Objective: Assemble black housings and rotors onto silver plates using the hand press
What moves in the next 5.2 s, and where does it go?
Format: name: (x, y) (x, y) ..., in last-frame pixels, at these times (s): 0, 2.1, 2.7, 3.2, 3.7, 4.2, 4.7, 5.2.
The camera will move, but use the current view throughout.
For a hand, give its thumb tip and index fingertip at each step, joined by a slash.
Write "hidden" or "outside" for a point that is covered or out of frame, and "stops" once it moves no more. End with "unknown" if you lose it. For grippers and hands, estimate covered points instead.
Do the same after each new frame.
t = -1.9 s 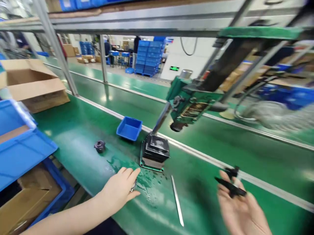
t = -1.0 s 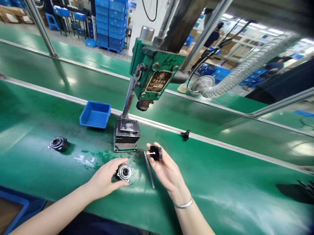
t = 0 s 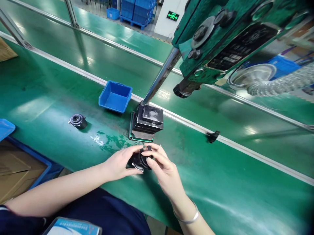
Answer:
black housing with silver plate: (137, 162) (165, 107) (146, 152) (136, 166) (135, 166) (135, 166) (134, 165) (178, 165)
black rotor with metal shaft: (146, 158) (174, 97) (152, 152) (146, 164) (146, 164) (145, 164) (145, 164) (190, 168)
left hand: (142, 173)/(144, 147) (159, 117)/(163, 97) (150, 158)/(152, 140) (142, 177)/(148, 163) (142, 177)/(148, 164) (143, 176)/(148, 164) (143, 176)/(148, 164) (119, 152)/(128, 136)

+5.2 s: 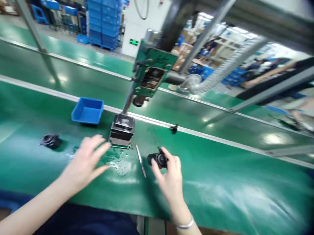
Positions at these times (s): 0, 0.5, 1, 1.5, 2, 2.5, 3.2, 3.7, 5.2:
black housing with silver plate: (155, 160) (282, 166) (282, 166) (282, 166) hidden hidden hidden hidden hidden
black rotor with metal shaft: (162, 159) (295, 167) (295, 167) (295, 167) hidden hidden hidden hidden hidden
black housing with silver plate: (51, 141) (77, 149) (100, 157) (121, 164) (120, 166) (120, 167) (118, 170) (117, 172) (127, 117)
black rotor with metal shaft: (174, 129) (174, 129) (172, 134) (169, 142) (152, 145) (129, 160) (128, 167) (128, 168) (130, 111)
hand press lever with red knob: (209, 33) (209, 33) (209, 33) (209, 33) (209, 33) hidden hidden hidden outside
right hand: (154, 161)/(161, 149) (209, 145)/(220, 140) (174, 121)/(175, 120) (176, 136)/(170, 138) (156, 140)/(155, 142) (130, 156)/(131, 156) (125, 170)/(130, 161) (125, 170)/(129, 161) unknown

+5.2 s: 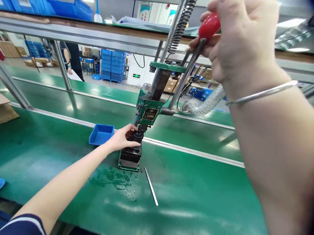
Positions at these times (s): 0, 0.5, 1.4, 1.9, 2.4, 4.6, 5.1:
black housing with silver plate: (136, 140) (136, 140) (166, 177) (308, 211) hidden hidden hidden
black rotor with metal shaft: (138, 134) (138, 135) (169, 174) outside hidden hidden hidden
hand press lever with red knob: (189, 69) (212, 84) (189, 70) stops
orange cloth: hidden hidden hidden hidden hidden (50, 234) (89, 186)
left hand: (140, 146)/(137, 133) (139, 145)/(136, 133) (165, 178)/(168, 167) unknown
right hand: (258, 8)/(221, 58) (253, 51)/(237, 32) (164, 176)/(172, 164) (285, 197)/(298, 197) (139, 213)/(143, 182) (91, 215)/(84, 206) (148, 186)/(151, 176)

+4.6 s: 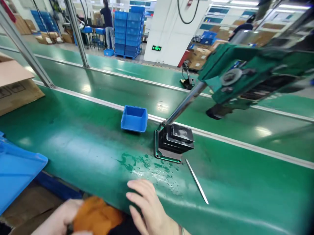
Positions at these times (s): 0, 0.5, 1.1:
orange cloth: (96, 217) (123, 171) (142, 187)
left hand: (84, 215)/(90, 202) (147, 159)/(146, 145) (158, 189)/(166, 172)
right hand: (137, 207)/(129, 198) (197, 182)/(200, 170) (207, 172)/(209, 177)

